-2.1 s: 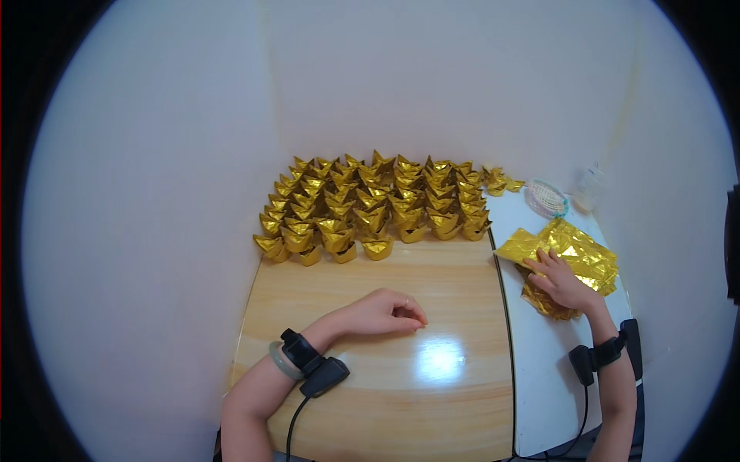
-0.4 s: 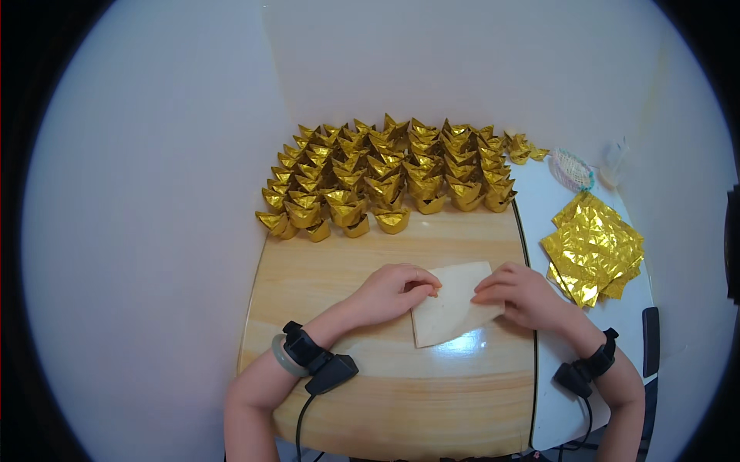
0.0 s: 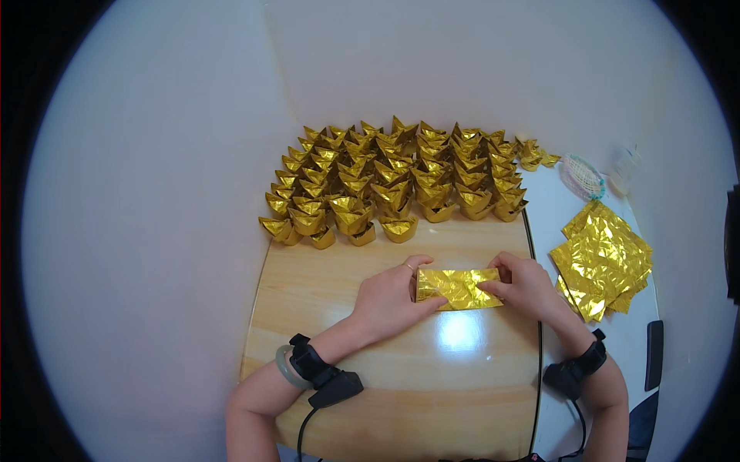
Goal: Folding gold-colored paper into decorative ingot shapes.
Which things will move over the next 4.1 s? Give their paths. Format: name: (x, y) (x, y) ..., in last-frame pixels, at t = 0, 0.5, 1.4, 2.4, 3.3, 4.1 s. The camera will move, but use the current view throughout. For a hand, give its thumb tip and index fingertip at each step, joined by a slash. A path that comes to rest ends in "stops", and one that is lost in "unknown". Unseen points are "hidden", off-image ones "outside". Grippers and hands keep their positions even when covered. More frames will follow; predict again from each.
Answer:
gold foil paper sheet: (458, 289) (465, 289) (462, 281) (462, 315) (439, 281) (438, 273)
left hand: (439, 297)/(425, 264) (431, 313)/(454, 298) (420, 336)/(447, 293) (439, 291)/(447, 279) (428, 311)/(436, 302) (436, 304)/(437, 295)
right hand: (483, 287)/(494, 275) (490, 280)/(495, 260) (475, 331)/(491, 263) (477, 291)/(469, 275) (469, 315)/(465, 296) (460, 335)/(454, 303)

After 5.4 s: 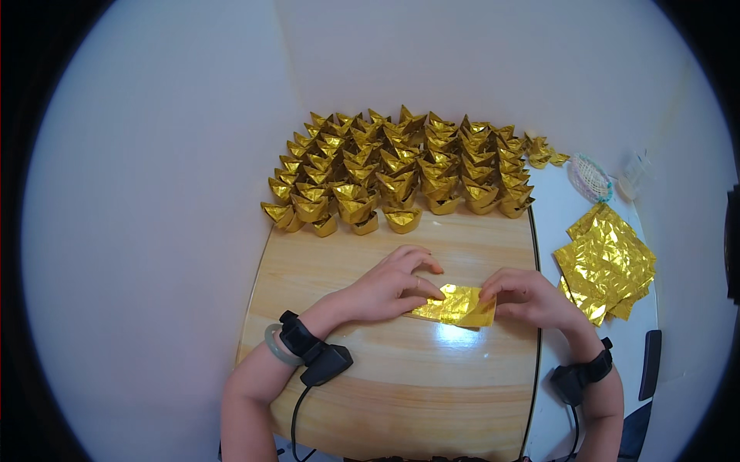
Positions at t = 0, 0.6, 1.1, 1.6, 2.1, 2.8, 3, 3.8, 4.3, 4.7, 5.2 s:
gold foil paper sheet: (457, 305) (452, 306) (457, 290) (453, 292) (450, 296) (458, 303) (454, 310) (461, 323) (458, 321) (467, 315) (460, 308)
left hand: (424, 310)/(440, 299) (428, 321)/(440, 299) (429, 298)/(434, 286) (427, 307)/(449, 280) (426, 320)/(442, 290) (442, 314)/(440, 304) (445, 311)/(442, 304) (445, 331)/(444, 323) (440, 330)/(451, 325) (439, 332)/(446, 324) (432, 316)/(448, 305)
right hand: (496, 313)/(484, 297) (478, 309)/(485, 287) (493, 290)/(490, 284) (465, 352)/(467, 277) (471, 326)/(476, 269) (473, 320)/(475, 306) (472, 312)/(477, 304) (477, 313)/(482, 305) (467, 321)/(479, 303) (488, 307)/(507, 286) (488, 346)/(483, 313)

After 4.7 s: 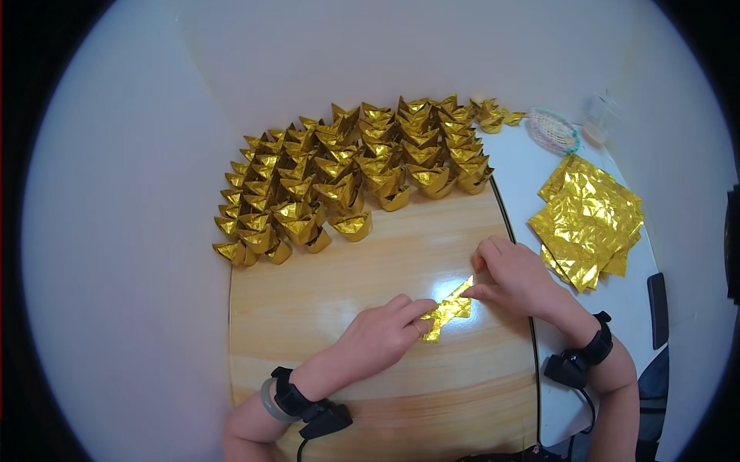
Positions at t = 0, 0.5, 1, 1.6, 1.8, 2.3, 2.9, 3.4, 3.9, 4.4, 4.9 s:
gold foil paper sheet: (447, 310) (438, 305) (433, 313) (429, 308) (429, 306) (429, 305) (430, 306) (429, 312) (426, 320) (430, 318) (423, 312)
left hand: (421, 334)/(426, 325) (409, 320)/(423, 305) (427, 326)/(419, 298) (426, 325)/(420, 297) (425, 325)/(420, 297) (422, 325)/(421, 300) (433, 297)/(422, 289) (424, 304)/(417, 301) (423, 307)/(413, 307) (421, 309)/(405, 303) (417, 304)/(405, 297)
right hand: (469, 296)/(484, 268) (477, 337)/(464, 303) (472, 338)/(450, 305) (466, 335)/(444, 315) (453, 326)/(443, 316) (444, 314)/(451, 299) (444, 314)/(456, 293) (447, 314)/(443, 303) (445, 329)/(436, 302) (468, 352)/(446, 311) (442, 317)/(431, 294)

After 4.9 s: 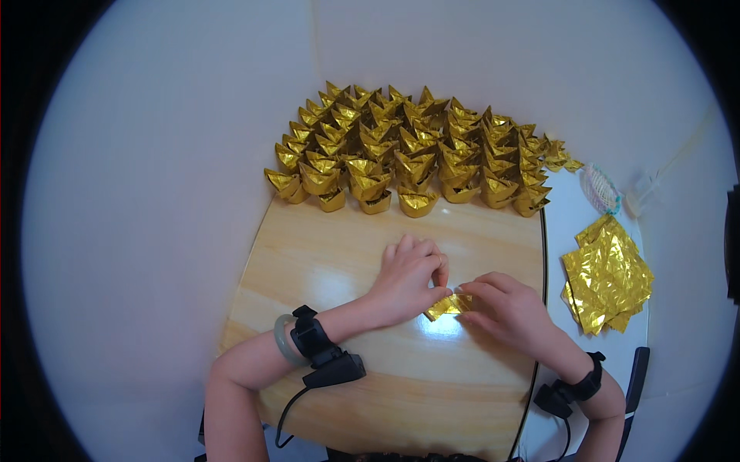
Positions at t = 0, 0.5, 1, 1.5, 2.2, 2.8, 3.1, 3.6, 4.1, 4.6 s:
gold foil paper sheet: (450, 304) (447, 299) (444, 295) (450, 301) (467, 289) (459, 301) (459, 301) (455, 299) (452, 299) (445, 303)
left hand: (444, 296)/(436, 285) (439, 311)/(446, 289) (435, 289)/(443, 277) (447, 300)/(439, 293) (461, 291)/(455, 283) (441, 297)/(448, 291) (449, 305)/(443, 292) (446, 314)/(450, 288) (450, 288)/(449, 284) (437, 295)/(428, 289)
right hand: (468, 314)/(466, 289) (469, 313)/(470, 293) (468, 314)/(465, 302) (468, 309)/(476, 286) (460, 304)/(464, 285) (475, 313)/(463, 301) (481, 320)/(472, 315) (463, 307)/(469, 292) (459, 301)/(469, 285) (460, 308)/(465, 296)

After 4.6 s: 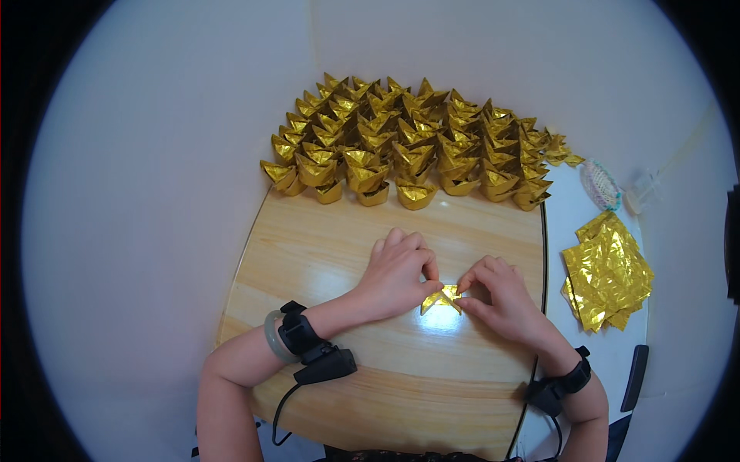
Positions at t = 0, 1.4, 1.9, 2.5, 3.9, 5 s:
gold foil paper sheet: (443, 298) (446, 296) (447, 290) (450, 293) (454, 298) (457, 274)
left hand: (435, 290)/(426, 284) (440, 291)/(432, 277) (442, 303)/(441, 275) (444, 300)/(440, 281) (454, 304)/(457, 290) (456, 261)/(453, 257)
right hand: (459, 303)/(464, 291) (459, 306)/(464, 289) (462, 305)/(470, 285) (474, 306)/(470, 288) (457, 303)/(466, 309) (472, 271)/(472, 284)

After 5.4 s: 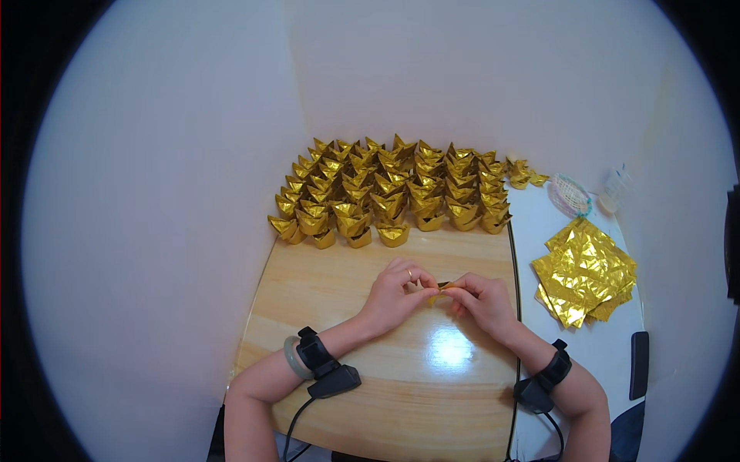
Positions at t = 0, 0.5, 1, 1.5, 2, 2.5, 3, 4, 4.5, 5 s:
left hand: (434, 292)/(434, 285) (432, 286)/(434, 283) (427, 286)/(432, 280) (416, 277)/(424, 268) (426, 280)/(438, 288) (422, 281)/(435, 284) (423, 273)/(441, 277) (434, 300)/(440, 284) (429, 295)/(432, 283) (426, 297)/(434, 284)
right hand: (448, 289)/(448, 294) (451, 283)/(437, 278) (451, 289)/(439, 292) (456, 282)/(445, 286) (448, 284)/(439, 285) (468, 278)/(446, 268) (470, 278)/(449, 269) (447, 298)/(446, 277) (447, 297)/(446, 281) (455, 294)/(455, 286)

